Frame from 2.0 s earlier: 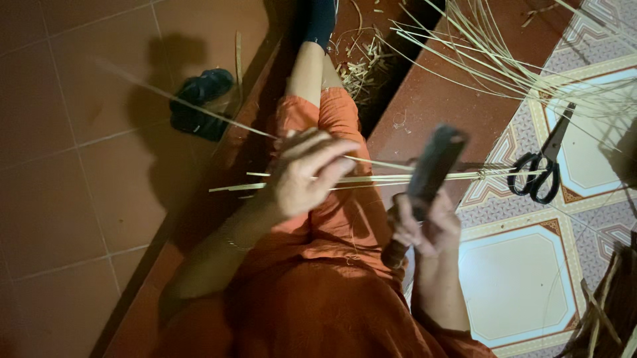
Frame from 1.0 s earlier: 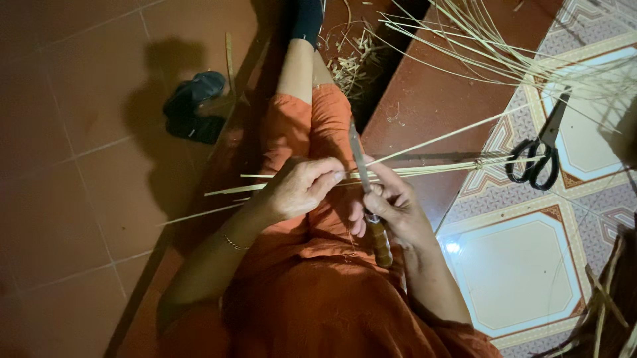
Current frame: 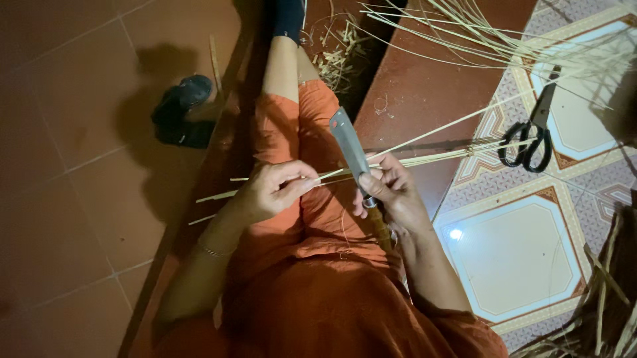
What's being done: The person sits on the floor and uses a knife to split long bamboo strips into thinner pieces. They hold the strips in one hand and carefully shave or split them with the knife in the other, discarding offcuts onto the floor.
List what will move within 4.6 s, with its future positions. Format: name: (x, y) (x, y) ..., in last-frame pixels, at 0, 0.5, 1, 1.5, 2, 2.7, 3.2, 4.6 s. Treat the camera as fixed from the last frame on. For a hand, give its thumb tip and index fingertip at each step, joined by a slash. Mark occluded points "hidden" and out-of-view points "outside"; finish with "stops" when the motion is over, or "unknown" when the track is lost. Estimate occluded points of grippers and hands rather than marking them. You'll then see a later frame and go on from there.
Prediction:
cleaver knife with wooden handle: (362, 179) (407, 169) (490, 168) (496, 206) (495, 214) (505, 244) (508, 287) (438, 275)
thin bamboo strip: (368, 160) (392, 169) (335, 162) (557, 66) (503, 191) stops
tied bundle of bamboo strips: (376, 167) (376, 167) (376, 167) (376, 167) (376, 167) (338, 136) (336, 118) (398, 221)
left hand: (311, 183)/(315, 182) (286, 195)/(291, 195) (266, 174)/(272, 176) (403, 94)/(407, 92) (432, 139)/(422, 124) (362, 141)/(354, 142) (322, 135)/(321, 130) (388, 212)/(384, 211)
right hand: (363, 176)/(359, 166) (410, 167)/(410, 159) (496, 160)/(494, 150) (510, 198)/(501, 188) (511, 206)/(501, 195) (524, 245)/(506, 212) (531, 283)/(517, 253) (448, 262)/(432, 242)

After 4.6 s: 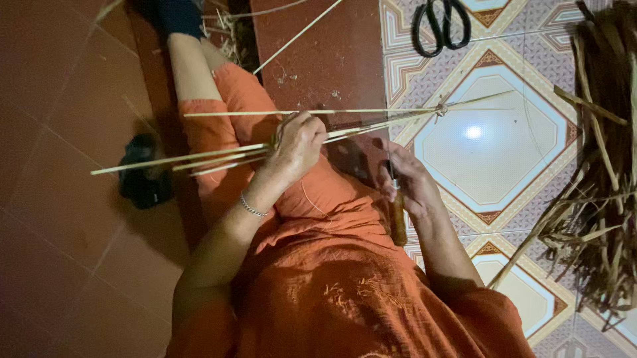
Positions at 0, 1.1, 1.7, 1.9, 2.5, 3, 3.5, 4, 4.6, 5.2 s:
cleaver knife with wooden handle: (392, 171) (361, 147) (356, 179) (337, 193) (335, 203) (356, 183) (354, 180) (354, 176) (361, 162) (346, 165)
tied bundle of bamboo strips: (323, 137) (309, 139) stops
thin bamboo strip: (289, 142) (343, 122) (351, 138) (383, 126) (413, 114) (406, 122) (398, 123) (377, 137) (372, 136) (371, 130)
left hand: (322, 135)/(318, 136) (283, 165)/(289, 156) (303, 184)/(308, 179) (315, 182)/(321, 177) (308, 192)/(315, 191) (290, 206)/(297, 205) (267, 224)/(273, 220) (267, 234)/(275, 231) (256, 243)/(261, 238) (256, 227)/(257, 218)
right hand: (394, 153)/(377, 143) (359, 147)/(351, 116) (358, 174)/(346, 146) (338, 191)/(328, 171) (334, 200)/(323, 178) (362, 179)/(356, 170) (358, 176)/(356, 166) (357, 175)/(355, 167) (363, 160)/(363, 153) (348, 164)/(350, 160)

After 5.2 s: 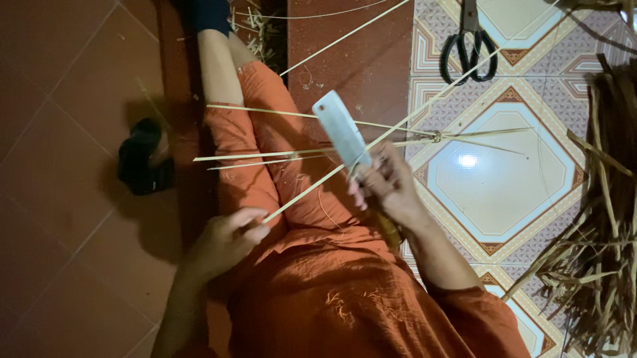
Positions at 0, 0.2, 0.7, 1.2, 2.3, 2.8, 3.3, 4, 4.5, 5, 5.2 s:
cleaver knife with wooden handle: (359, 169) (331, 186) (346, 178) (375, 155) (369, 162) (384, 151) (406, 134) (362, 168) (345, 166) (354, 160) (322, 187)
thin bamboo strip: (386, 134) (384, 126) (380, 135) (383, 133) (336, 167) (298, 193) (251, 223) (290, 150) (358, 123) (376, 112) (378, 112)
left hand: (263, 226)/(264, 217) (297, 201)/(300, 197) (295, 203)/(302, 204) (269, 214)/(275, 215) (271, 213)/(275, 218) (251, 226)/(255, 231) (229, 240)/(232, 240) (248, 195)/(252, 188) (281, 187)/(284, 181) (274, 195)/(275, 192) (291, 188)/(295, 183)
right hand: (361, 168)/(364, 164) (334, 185)/(334, 177) (347, 178)/(346, 173) (376, 155)/(377, 150) (370, 159)/(372, 153) (386, 149)/(389, 142) (407, 131)/(412, 123) (361, 165)/(351, 131) (345, 161)/(343, 144) (353, 155)/(346, 129) (317, 182)/(314, 169)

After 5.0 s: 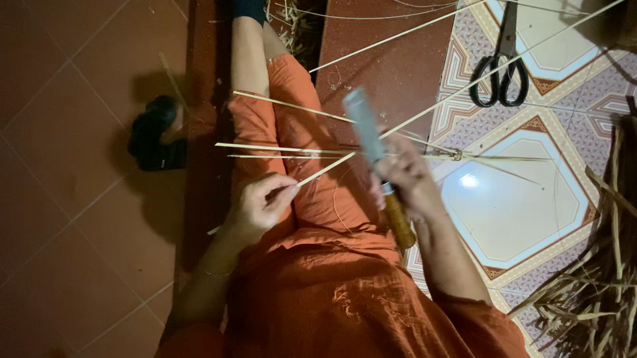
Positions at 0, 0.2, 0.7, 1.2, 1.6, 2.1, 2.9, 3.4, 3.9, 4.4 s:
cleaver knife with wooden handle: (379, 167) (343, 190) (348, 187) (369, 169) (377, 163) (383, 156) (369, 156) (340, 179) (366, 165) (384, 154)
thin bamboo strip: (408, 122) (409, 123) (407, 126) (408, 127) (398, 133) (387, 136) (371, 142) (318, 180) (295, 200) (268, 219)
left hand: (294, 191)/(295, 188) (312, 186)/(316, 181) (313, 189)/(317, 185) (297, 199)/(300, 196) (277, 211)/(278, 210) (253, 226)/(253, 222) (252, 212)/(257, 200) (308, 193)/(310, 190) (280, 213)/(282, 211) (259, 227)/(261, 222)
right hand: (379, 161)/(375, 136) (339, 183)/(336, 171) (346, 181)/(345, 173) (368, 165)/(368, 160) (378, 160)/(380, 154) (382, 152)/(384, 148) (371, 152)/(371, 138) (340, 177)/(337, 166) (366, 160)/(367, 152) (385, 151)/(388, 145)

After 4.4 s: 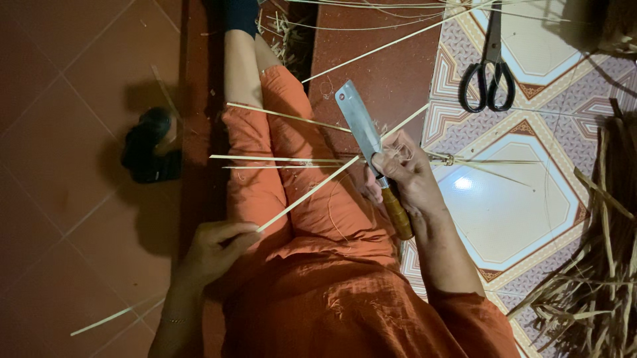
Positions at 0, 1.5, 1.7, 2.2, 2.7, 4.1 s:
cleaver knife with wooden handle: (375, 160) (403, 144) (404, 149) (393, 161) (344, 189) (369, 168)
thin bamboo strip: (264, 226) (263, 165) (270, 165) (197, 161) (381, 123) (394, 139)
left hand: (255, 234)/(257, 230) (246, 193)/(239, 182) (300, 196)/(306, 183) (215, 157)/(218, 141) (304, 175)/(307, 175) (273, 210)/(276, 208)
right hand: (376, 157)/(379, 152) (405, 136)/(404, 115) (405, 143)/(405, 121) (390, 156)/(379, 119) (346, 187)/(336, 152) (372, 167)/(371, 157)

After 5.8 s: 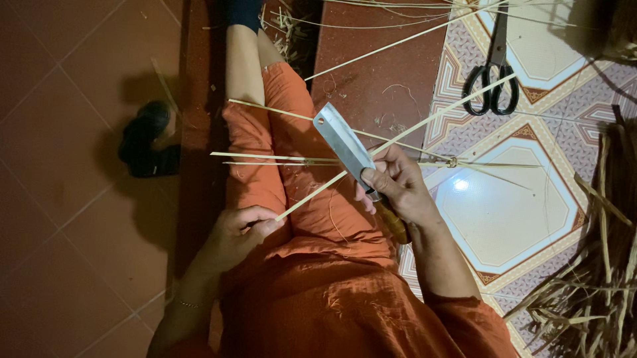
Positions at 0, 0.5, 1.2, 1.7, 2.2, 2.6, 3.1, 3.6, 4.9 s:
cleaver knife with wooden handle: (363, 173) (385, 158) (343, 187) (347, 184) (374, 167) (400, 154) (412, 171) (336, 199) (368, 175)
thin bamboo strip: (314, 194) (295, 207) (298, 199) (277, 223) (263, 229) (244, 240) (242, 229) (249, 239) (259, 232)
left hand: (275, 222)/(278, 224) (258, 234)/(261, 235) (299, 202)/(304, 200) (293, 216)/(296, 213) (276, 225)/(281, 224) (261, 229)/(266, 228) (256, 219)/(261, 219) (274, 218)/(283, 221) (284, 223)/(288, 211)
right hand: (368, 171)/(366, 164) (390, 155)/(390, 150) (345, 185)/(343, 172) (353, 181)/(350, 173) (379, 165)/(378, 160) (408, 147)/(404, 140) (412, 154)/(403, 116) (335, 198)/(325, 169) (371, 171)/(369, 164)

